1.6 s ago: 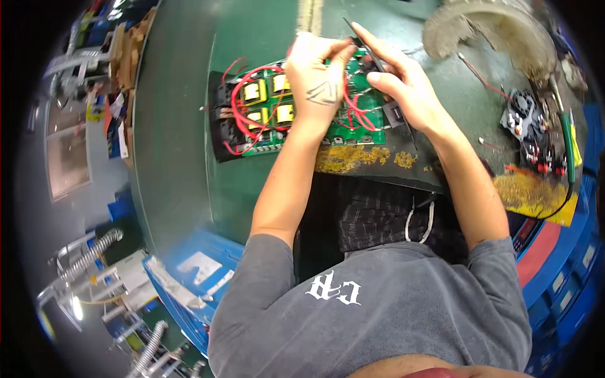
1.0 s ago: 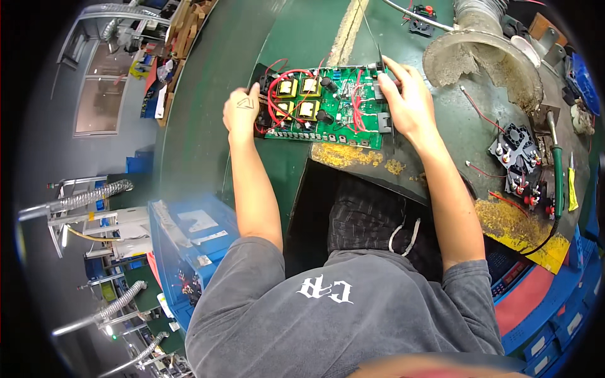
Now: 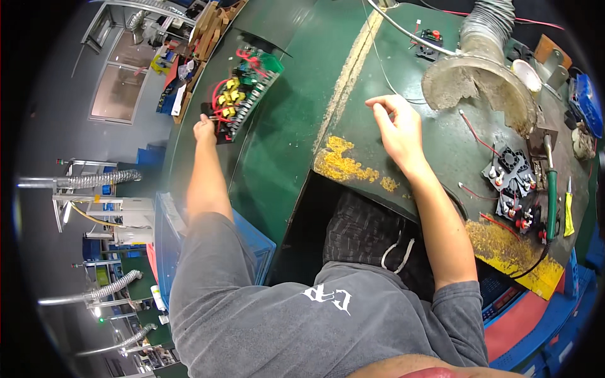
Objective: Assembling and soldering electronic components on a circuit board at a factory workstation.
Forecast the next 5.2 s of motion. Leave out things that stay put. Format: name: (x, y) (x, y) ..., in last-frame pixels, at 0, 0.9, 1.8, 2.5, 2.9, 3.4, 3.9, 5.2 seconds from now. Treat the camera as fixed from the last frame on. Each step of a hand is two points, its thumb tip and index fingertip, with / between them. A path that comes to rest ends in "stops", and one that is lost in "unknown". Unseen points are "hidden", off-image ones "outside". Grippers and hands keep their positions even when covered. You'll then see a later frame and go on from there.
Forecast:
green circuit board with red wires and black end panels: (241, 93) (253, 120) (204, 160) stops
long silver solder wire: (384, 72) (384, 72) (384, 72) (384, 72) (384, 72) (384, 72) (384, 72) (352, 53)
left hand: (203, 111)/(207, 124) (233, 145)/(228, 143) (321, 62)/(322, 73) (341, 76)/(345, 81) (377, 107)/(377, 98) (377, 111)/(394, 112) (368, 95)/(373, 85) (369, 116)/(369, 110)
right hand: (376, 107)/(371, 103) (385, 129)/(390, 132) (357, 132)/(373, 141) (368, 135)/(382, 145) (368, 135)/(373, 128) (371, 142)/(371, 126) (379, 133)/(386, 100) (372, 116)/(382, 114)

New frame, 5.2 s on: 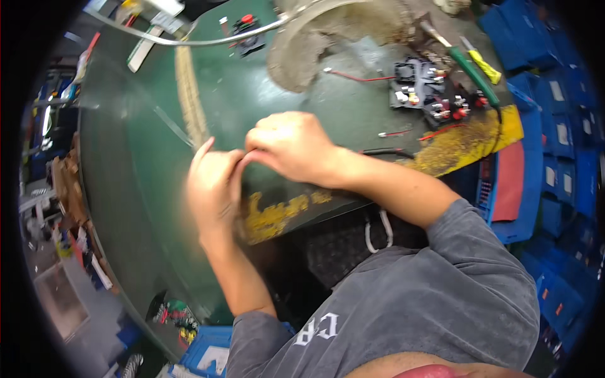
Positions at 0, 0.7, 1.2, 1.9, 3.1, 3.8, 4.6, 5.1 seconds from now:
long silver solder wire: (174, 127) (150, 159) (150, 170) (165, 179) (168, 181) (170, 184) (171, 174) (173, 159)
left hand: (247, 157)/(242, 152) (230, 173)/(233, 157) (225, 184)/(229, 164) (240, 195)/(243, 186) (252, 188)/(253, 179) (255, 186)/(255, 177) (257, 186)/(259, 174) (259, 169)/(259, 163)
right hand: (250, 156)/(256, 145) (252, 152)/(248, 146) (255, 148)/(238, 147) (270, 169)/(243, 179) (262, 174)/(251, 175) (260, 173)/(258, 172) (263, 166)/(280, 184) (257, 159)/(278, 174)

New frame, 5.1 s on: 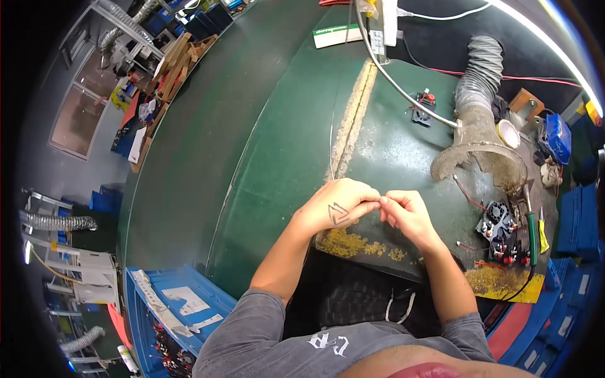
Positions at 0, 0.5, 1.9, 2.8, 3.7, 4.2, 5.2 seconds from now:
long silver solder wire: (332, 146) (343, 129) (376, 139) (389, 161) (384, 162) (381, 175) hidden
left hand: (376, 207)/(376, 203) (380, 207)/(379, 214) (388, 198)/(391, 206) (341, 246)/(352, 230) (376, 288)/(388, 275) (303, 316)/(300, 316) (317, 316)/(319, 324)
right hand: (381, 199)/(383, 219) (378, 199)/(382, 215) (360, 218)/(374, 171) (372, 203)/(376, 186) (370, 208)/(376, 185) (371, 213)/(373, 187) unknown

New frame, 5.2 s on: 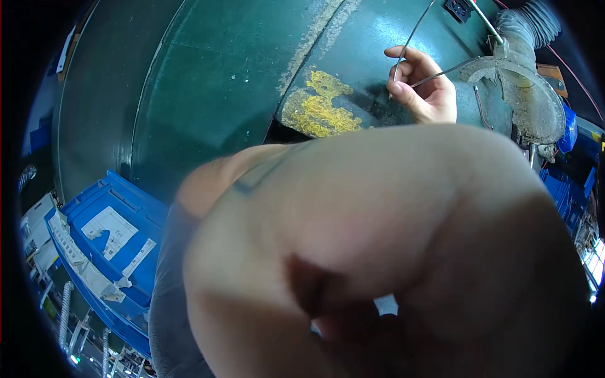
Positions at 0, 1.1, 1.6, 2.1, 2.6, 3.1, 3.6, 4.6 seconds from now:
long silver solder wire: hidden (411, 35) (411, 28) (409, 28) (410, 32) (412, 27) (398, 23) outside
left hand: (384, 347)/(358, 332) (427, 331)/(397, 359) (435, 351)/outside (411, 362)/outside (461, 373)/outside (478, 323)/(395, 313) (414, 37)/(448, 7) (440, 106)/(408, 121)

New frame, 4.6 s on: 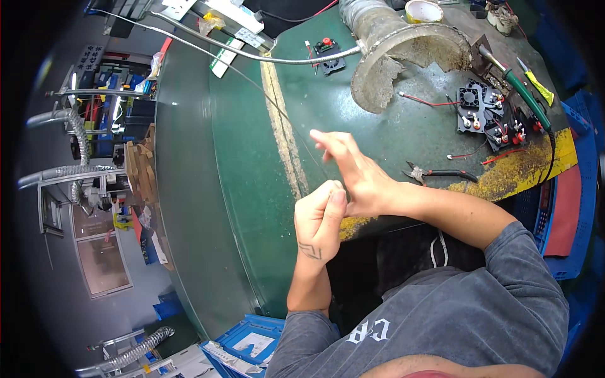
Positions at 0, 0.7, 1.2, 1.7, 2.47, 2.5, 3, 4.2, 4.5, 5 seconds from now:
long silver solder wire: (282, 115) (295, 115) (299, 116) (282, 118) (282, 116) (281, 114) (278, 111) (279, 108) (271, 111) (298, 154)
left hand: (339, 191)/(341, 211) (374, 238)/(357, 249) (404, 269)/(373, 259) (406, 275)/(385, 263) (400, 267)/(401, 247) (401, 268)/(403, 248) (403, 270)/(408, 246) (401, 263)/(397, 255) (391, 262)/(400, 244) (384, 251)/(382, 239)
right hand: (328, 201)/(309, 146) (334, 220)/(305, 206) (330, 214)/(315, 206) (330, 205)/(320, 196) (331, 212)/(326, 201) (331, 211)/(325, 201) (331, 219)/(323, 202) (332, 224)/(337, 203) (333, 216)/(333, 201) (394, 210)/(387, 204)

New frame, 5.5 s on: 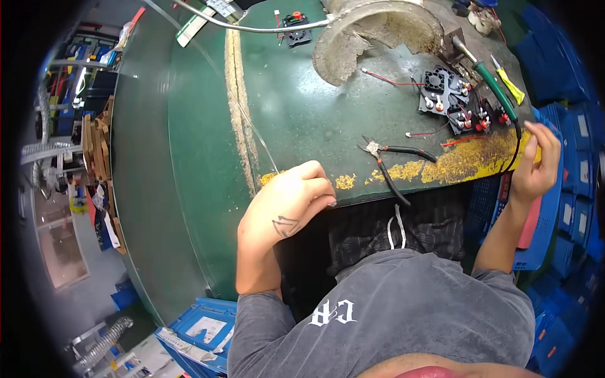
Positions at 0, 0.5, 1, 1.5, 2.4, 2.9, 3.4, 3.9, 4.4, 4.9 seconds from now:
long silver solder wire: (251, 125) (235, 83) (257, 128) stops
black fan panel with red terminals: (296, 29) (296, 29) (296, 29) (297, 27) (296, 86) (387, 105) (384, 76) (380, 81) (378, 79) (386, 71)
left hand: (329, 201)/(330, 192) (308, 136)/(304, 124) (286, 38)/(285, 34) (295, 40)/(281, 50) (274, 86)/(300, 97) (360, 110)/(399, 109) (359, 74)/(397, 78) (361, 78)/(391, 85) (372, 83)/(364, 90) (371, 55)/(358, 62)
right hand: (529, 135)/(525, 124) (469, 156)/(467, 148) (463, 151)/(461, 144) (461, 150)/(457, 149) (469, 142)/(462, 139) stops

